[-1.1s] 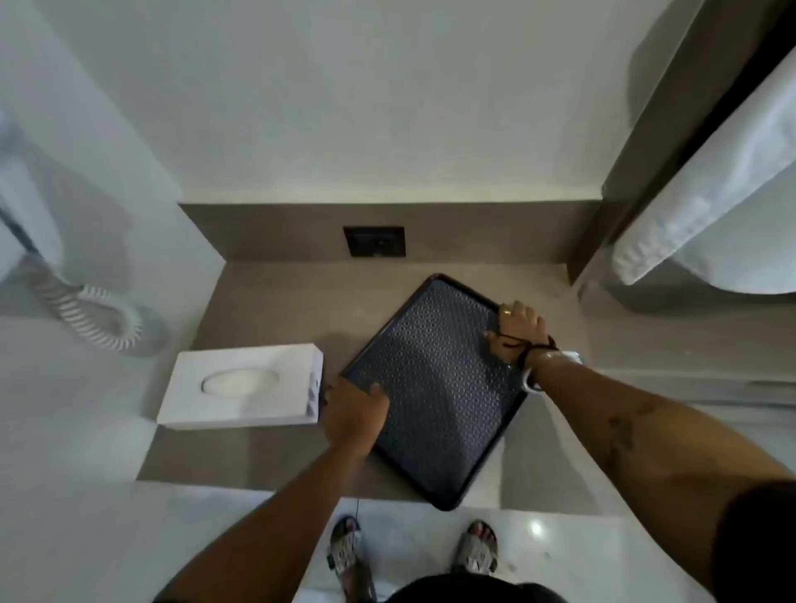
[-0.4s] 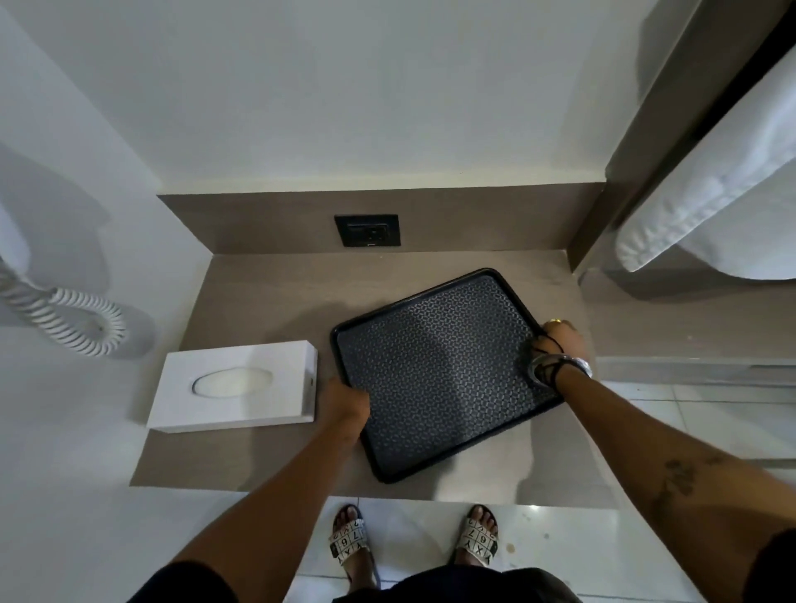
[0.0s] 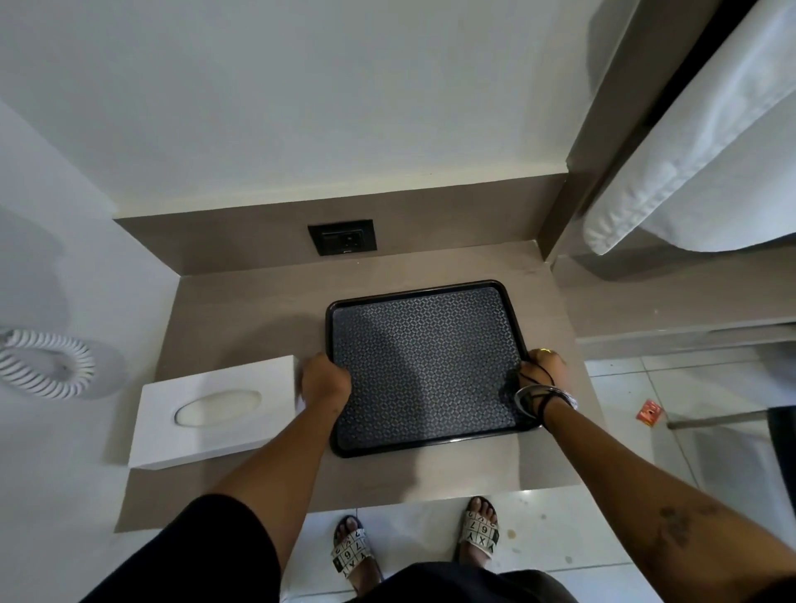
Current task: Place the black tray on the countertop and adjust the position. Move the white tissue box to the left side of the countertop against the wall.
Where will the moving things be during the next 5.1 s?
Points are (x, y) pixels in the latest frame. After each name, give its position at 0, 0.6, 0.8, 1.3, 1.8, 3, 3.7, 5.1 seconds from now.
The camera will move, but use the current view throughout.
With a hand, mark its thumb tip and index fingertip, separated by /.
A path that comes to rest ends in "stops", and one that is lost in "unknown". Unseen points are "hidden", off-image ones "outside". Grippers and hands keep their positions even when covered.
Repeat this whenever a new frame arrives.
black tray: (429, 367) (428, 363) (433, 365) (428, 347) (423, 312) stops
white tissue box: (218, 410) (218, 410) (218, 410) (218, 410) (218, 410) (222, 410) (205, 370) (170, 341)
left hand: (337, 370)/(339, 375) (389, 383)/(357, 357) (424, 455)/(405, 406) (419, 446)/(400, 401) (412, 397)/(396, 359) (213, 458)/(213, 359) (234, 402)/(188, 338) (229, 384)/(193, 336)
right hand: (525, 370)/(523, 377) (484, 395)/(506, 366) (441, 448)/(462, 406) (434, 439)/(457, 396) (434, 387)/(450, 349) (312, 480)/(330, 419) (309, 472)/(328, 410) (320, 461)/(331, 411)

